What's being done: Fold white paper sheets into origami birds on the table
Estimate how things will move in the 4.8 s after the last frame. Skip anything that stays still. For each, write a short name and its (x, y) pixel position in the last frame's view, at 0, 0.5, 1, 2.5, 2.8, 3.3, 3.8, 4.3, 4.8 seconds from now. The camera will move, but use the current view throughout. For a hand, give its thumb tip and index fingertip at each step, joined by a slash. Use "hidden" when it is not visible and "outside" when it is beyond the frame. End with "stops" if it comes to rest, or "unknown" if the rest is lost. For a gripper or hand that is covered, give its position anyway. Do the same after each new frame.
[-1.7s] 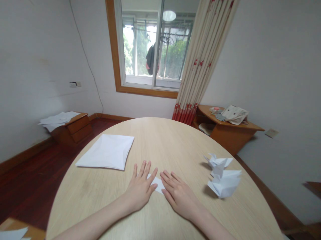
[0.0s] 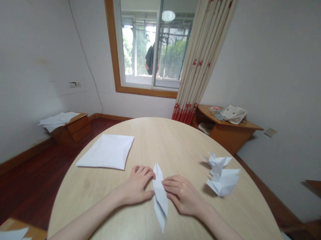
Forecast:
white origami paper crane: (159, 189) (160, 188) (159, 188) (160, 187) (161, 188) (161, 188) (162, 187) (162, 182) (161, 188)
left hand: (151, 190)/(155, 182) (157, 185)/(155, 182) (156, 182)/(155, 180) (157, 183)/(158, 174) (158, 185)/(158, 174) (156, 178)/(158, 175) (155, 180)/(163, 169) (156, 182)/(162, 177) (155, 180)/(159, 180)
right hand: (166, 192)/(158, 189) (166, 185)/(160, 188) (165, 184)/(164, 169) (167, 179)/(167, 183) (166, 182)/(166, 184) (166, 182)/(166, 184) (167, 184)/(164, 187) (169, 188)/(162, 189) (170, 183)/(164, 183)

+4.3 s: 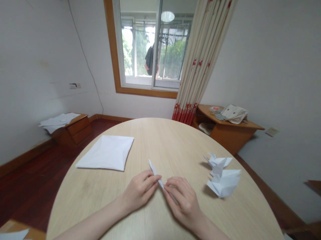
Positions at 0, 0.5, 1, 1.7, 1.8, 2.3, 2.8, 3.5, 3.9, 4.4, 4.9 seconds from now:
white origami paper crane: (161, 184) (161, 189) (160, 187) (159, 183) (159, 179) (160, 180) (160, 179) (159, 180) (158, 180) (160, 177) (162, 176)
left hand: (155, 183)/(162, 178) (154, 182)/(159, 181) (154, 182)/(158, 181) (154, 189)/(159, 183) (154, 188)/(159, 184) (155, 187)/(159, 180) (152, 186)/(157, 171) (152, 185)/(156, 180) (155, 189)/(157, 182) (157, 183)/(158, 181) (158, 184)/(160, 176)
right hand: (169, 190)/(162, 190) (170, 185)/(163, 184) (166, 186)/(160, 188) (167, 188)/(160, 186) (167, 187)/(161, 186) (166, 186)/(162, 185) (165, 185)/(158, 178) (164, 184)/(157, 173) (165, 184)/(157, 174) (166, 179)/(166, 187) (166, 179)/(166, 188)

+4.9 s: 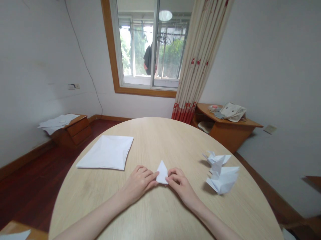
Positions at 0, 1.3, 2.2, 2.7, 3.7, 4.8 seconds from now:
white origami paper crane: (162, 175) (161, 175) (161, 176) (161, 177) (162, 175) (160, 182)
left hand: (158, 182)/(160, 174) (162, 185)/(160, 182) (161, 184)/(159, 182) (163, 187)/(163, 182) (158, 179)/(157, 164) (155, 179)/(154, 174)
right hand: (165, 177)/(166, 186) (167, 178)/(164, 175) (168, 182)/(163, 182) (162, 190)/(161, 183) (165, 184)/(163, 177) (164, 186)/(161, 181)

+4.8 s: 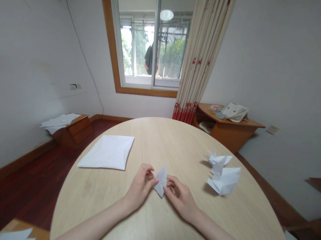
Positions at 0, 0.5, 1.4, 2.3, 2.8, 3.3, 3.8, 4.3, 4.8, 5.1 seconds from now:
white origami paper crane: (161, 182) (163, 183) (163, 184) (163, 186) (162, 190) (162, 183) (162, 172) (162, 170) (159, 172) (160, 167)
left hand: (156, 179)/(155, 174) (160, 183)/(163, 185) (160, 181)/(163, 186) (156, 184)/(154, 183) (160, 179)/(151, 184) (155, 173)/(151, 181) (150, 166)/(148, 176) (146, 163)/(145, 174) (145, 163)/(145, 173) (148, 166)/(148, 176)
right hand: (164, 187)/(161, 181) (163, 192)/(161, 184) (167, 185)/(161, 184) (169, 184)/(169, 187) (168, 178)/(166, 188) (169, 176)/(173, 183) (175, 169)/(176, 176) (178, 168)/(178, 174) (178, 167)/(176, 166) (173, 174)/(172, 165)

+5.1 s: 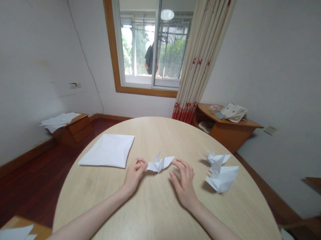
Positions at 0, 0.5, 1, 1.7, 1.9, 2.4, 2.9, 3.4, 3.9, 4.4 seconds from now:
white origami paper crane: (160, 165) (164, 172) (163, 176) (162, 180) (162, 181) (162, 180) (162, 180) (161, 186) (162, 192) (171, 199)
left hand: (148, 164)/(148, 174) (161, 180)/(161, 189) (153, 169)/(152, 176) (153, 176)/(158, 165) (152, 176)/(162, 171) (152, 177)/(156, 176) (158, 178)/(157, 175) (158, 178)/(155, 183) (161, 186)/(159, 188) (166, 189)/(166, 187)
right hand: (172, 172)/(172, 164) (172, 171)/(171, 171) (171, 173)/(169, 173) (171, 175)/(169, 178) (170, 175)/(168, 179) (170, 175)/(168, 178) (170, 176)/(169, 178) (170, 182)/(168, 185) (175, 176)/(166, 171) (175, 172)/(177, 179)

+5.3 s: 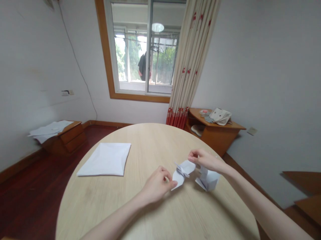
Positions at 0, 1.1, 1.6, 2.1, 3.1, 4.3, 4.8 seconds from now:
white origami paper crane: (183, 173) (187, 154) stops
right hand: (187, 159)/(190, 162) (192, 148)/(192, 147) unknown

